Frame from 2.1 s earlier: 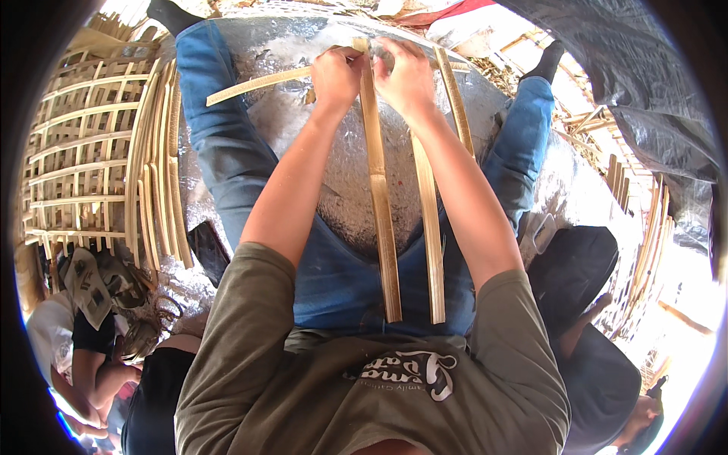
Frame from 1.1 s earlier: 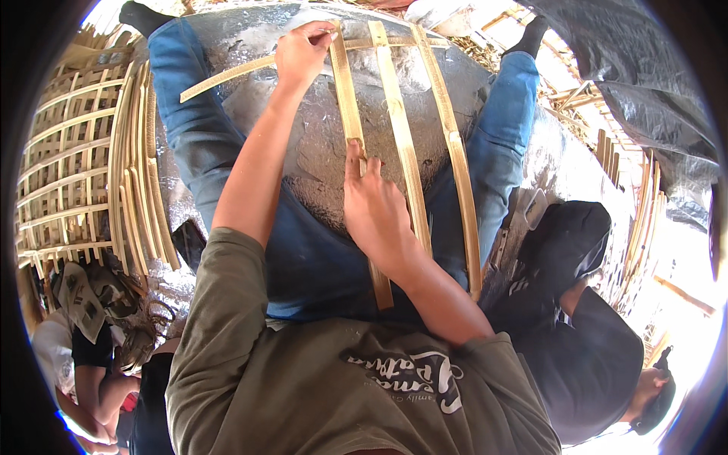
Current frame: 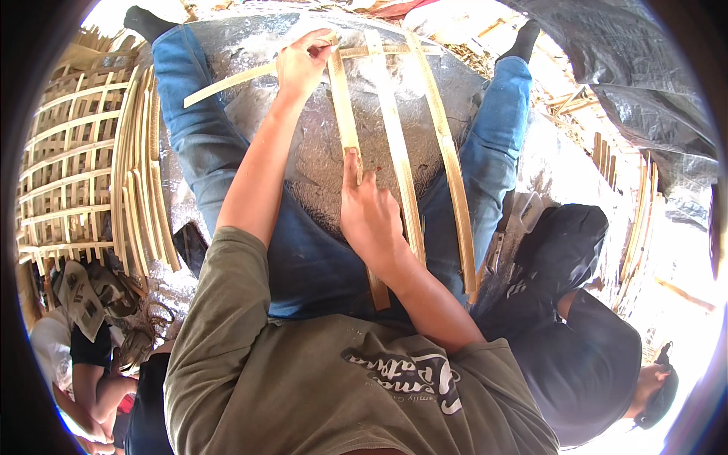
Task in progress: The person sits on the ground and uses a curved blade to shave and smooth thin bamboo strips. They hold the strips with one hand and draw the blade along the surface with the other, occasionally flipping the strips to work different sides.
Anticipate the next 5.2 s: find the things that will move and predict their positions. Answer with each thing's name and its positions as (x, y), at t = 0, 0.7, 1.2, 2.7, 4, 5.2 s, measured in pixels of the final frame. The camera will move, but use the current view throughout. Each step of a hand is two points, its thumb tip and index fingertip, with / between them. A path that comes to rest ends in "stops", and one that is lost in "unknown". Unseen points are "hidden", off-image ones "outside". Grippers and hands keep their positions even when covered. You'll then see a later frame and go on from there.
flat bamboo strip: (353, 157) (352, 156) (353, 156) (352, 156) (354, 158) (354, 178)
right hand: (355, 194)/(362, 151) (356, 194)/(361, 150) (355, 192)/(360, 150) (354, 196)/(359, 152) (349, 208)/(366, 156) (361, 263)/(373, 211)

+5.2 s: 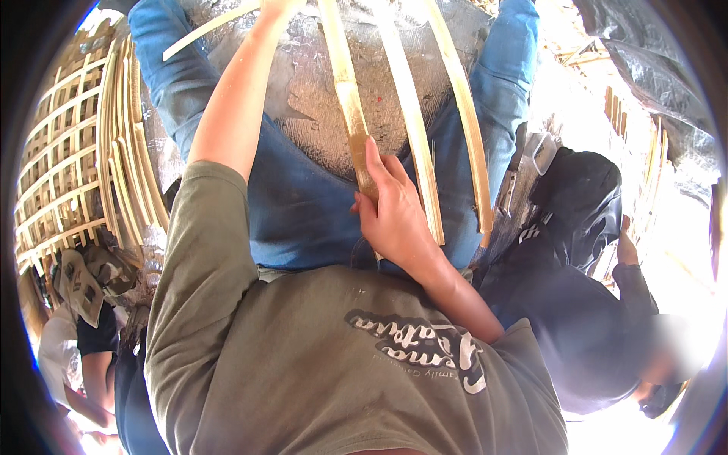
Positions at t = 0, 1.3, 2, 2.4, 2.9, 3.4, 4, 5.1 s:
right hand: (363, 199)/(374, 139) (358, 191)/(368, 135) (371, 194)/(369, 137) (369, 190)/(370, 137) (353, 203)/(368, 133) (554, 150)/(586, 135) (514, 182)/(531, 181) (498, 206)/(502, 205)

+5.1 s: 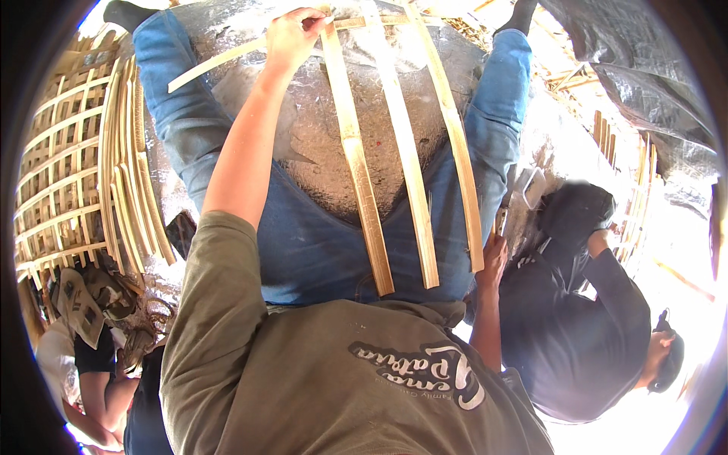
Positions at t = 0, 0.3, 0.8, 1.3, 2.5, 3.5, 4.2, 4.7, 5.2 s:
wooden-handled claw hammer: (500, 225) (529, 233) (575, 196) (342, 137) (353, 150) (348, 154) (366, 138) (408, 56) (380, 28)
flat bamboo strip: (354, 148) (355, 147) (355, 147) (347, 127) (344, 155) (342, 163) (355, 151) stops
right hand: (489, 239)/(493, 238) (513, 238)/(517, 244) (546, 198)/(549, 201) (350, 188)/(378, 157) (351, 196)/(372, 177) (349, 200)/(368, 189) (368, 183)/(385, 165) (395, 85)/(400, 85) (381, 51)/(388, 44)

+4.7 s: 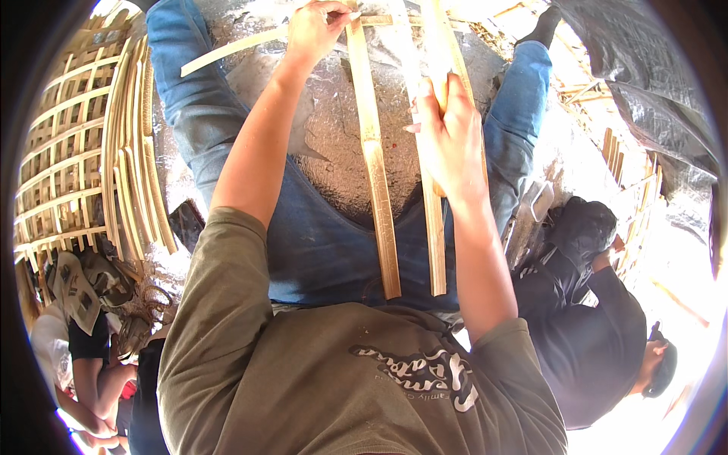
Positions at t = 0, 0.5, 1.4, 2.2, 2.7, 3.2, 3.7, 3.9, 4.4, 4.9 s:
wooden-handled claw hammer: (438, 63) (410, 30) (397, 31) (404, 30) (409, 31) (409, 34) (409, 35) (417, 36) (436, 33) (433, 38)
left hand: (351, 15)/(343, 12) (355, 15)/(346, 16) (353, 14)/(343, 16) (352, 15)/(343, 14) (354, 15)/(344, 17) (349, 18)/(347, 15) (352, 19)/(348, 17) (353, 20)/(347, 9) (362, 62)/(339, 77) (373, 84)/(380, 100)
right hand: (423, 91)/(427, 91) (409, 53)/(417, 47) (399, 65)/(409, 49) (399, 52)/(404, 43) (406, 59)/(413, 50) (408, 62)/(417, 53) (411, 62)/(420, 59) (419, 62)/(426, 61) (434, 58)/(439, 60) (432, 65)/(436, 65)

